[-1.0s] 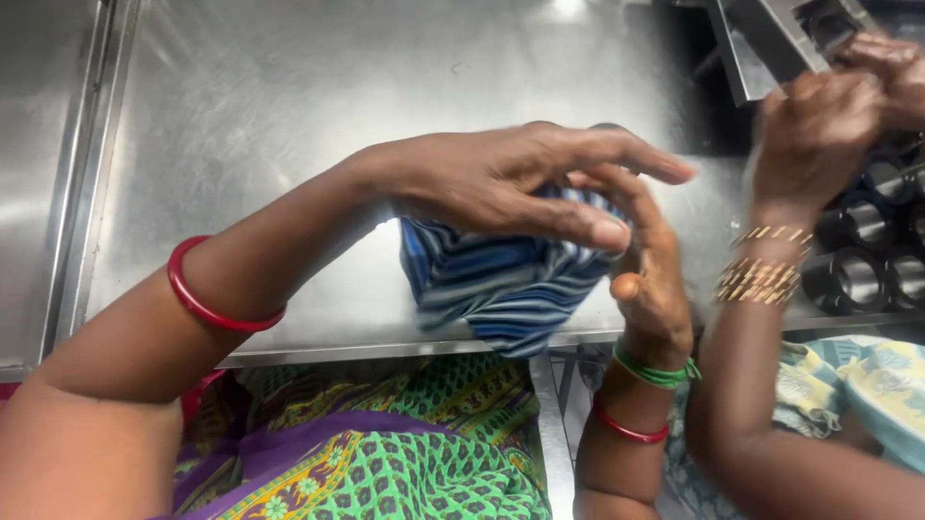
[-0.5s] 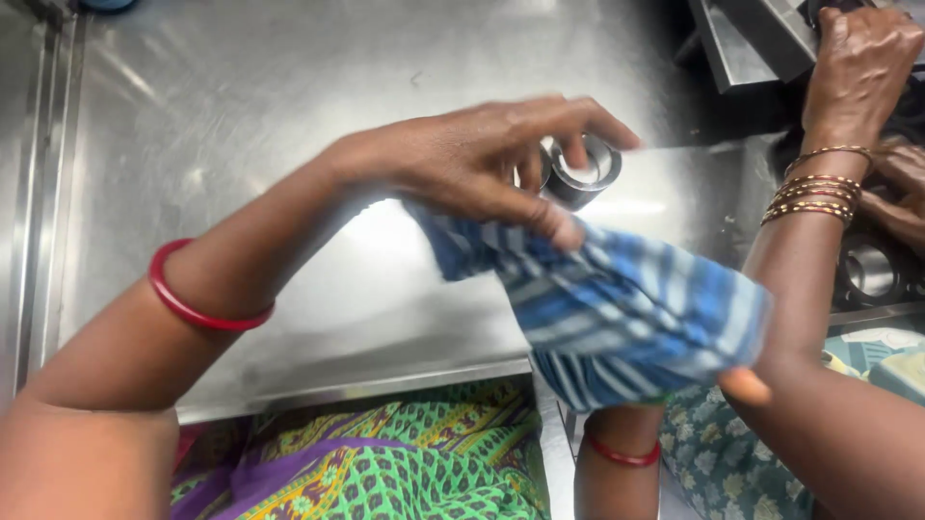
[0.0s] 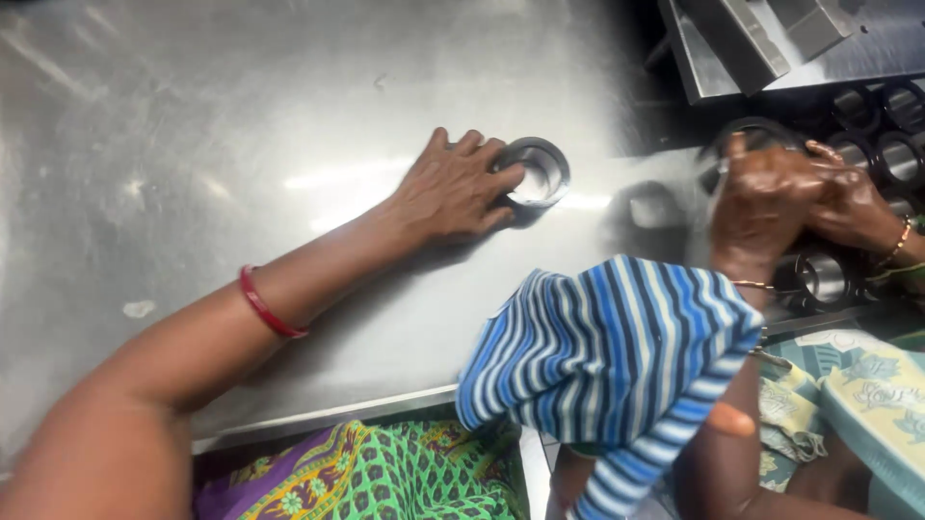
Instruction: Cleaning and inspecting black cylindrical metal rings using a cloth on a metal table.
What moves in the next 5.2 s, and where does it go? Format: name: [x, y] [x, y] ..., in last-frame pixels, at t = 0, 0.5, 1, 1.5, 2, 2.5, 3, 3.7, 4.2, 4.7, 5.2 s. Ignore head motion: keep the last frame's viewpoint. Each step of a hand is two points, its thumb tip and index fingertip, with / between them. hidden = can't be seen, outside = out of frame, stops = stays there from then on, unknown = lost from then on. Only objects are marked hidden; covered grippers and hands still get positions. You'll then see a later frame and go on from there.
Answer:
blue striped cloth: [614, 361] [557, 264] [429, 189] [409, 209] [516, 164] [507, 183] [486, 257] [353, 230] [339, 270] [321, 317] [311, 342]
black metal ring: [403, 196] [324, 200] [270, 205] [270, 205] [270, 205] [287, 195] [286, 185] [256, 239] [186, 235] [184, 269] [216, 238]
left hand: [510, 221]/[505, 187] [368, 234]/[353, 167] [104, 86]/[181, 87] [143, 86]/[205, 95] [216, 105]/[245, 124] [308, 173]/[287, 160] [346, 236]/[327, 212] [239, 173]/[272, 190] [203, 180]/[244, 180] [252, 191]/[297, 190] [246, 205]/[306, 202]
right hand: [753, 147]/[757, 170] [600, 151]/[582, 135] [565, 150]/[563, 132] [595, 101]/[593, 97] [571, 108]/[582, 104] [523, 162]/[496, 130] [508, 226]/[477, 200] [351, 154]/[339, 164] [320, 229]/[324, 220] [334, 204]/[344, 252] [344, 215]/[327, 226]

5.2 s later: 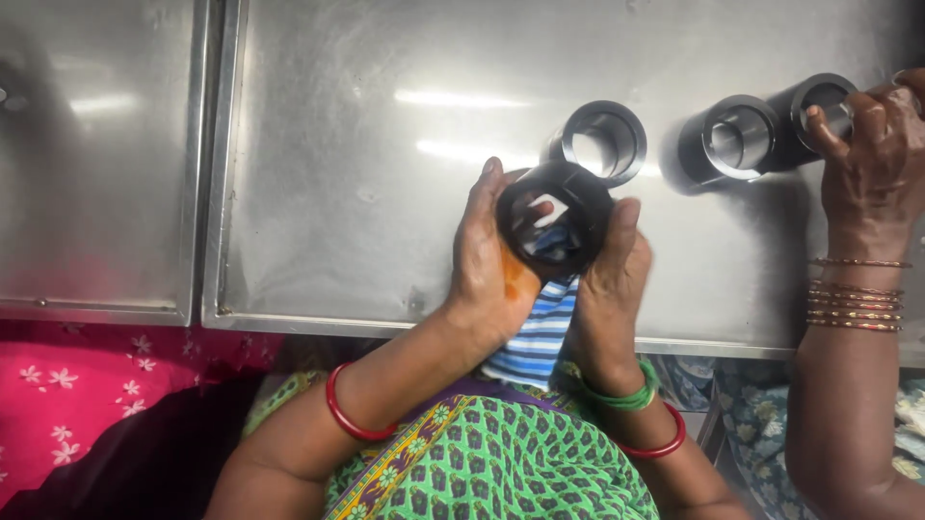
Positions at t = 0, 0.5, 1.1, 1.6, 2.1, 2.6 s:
blue striped cloth: [542, 321] [677, 267] [628, 259] [535, 219] [577, 315] [562, 321]
black metal ring: [556, 220] [460, 211] [319, 72] stops
black metal ring: [600, 143] [600, 143] [554, 150] [498, 266] [542, 276] [566, 229]
left hand: [487, 169]/[540, 174] [490, 161]/[511, 161] [563, 193]/[564, 173] [511, 206]/[540, 225] [518, 183]/[556, 193] [511, 156]/[557, 178]
right hand: [624, 204]/[566, 204] [759, 214]/[722, 229] [649, 209]/[658, 210] [520, 220]/[538, 180] [637, 184]/[565, 236] [656, 216]/[589, 206]

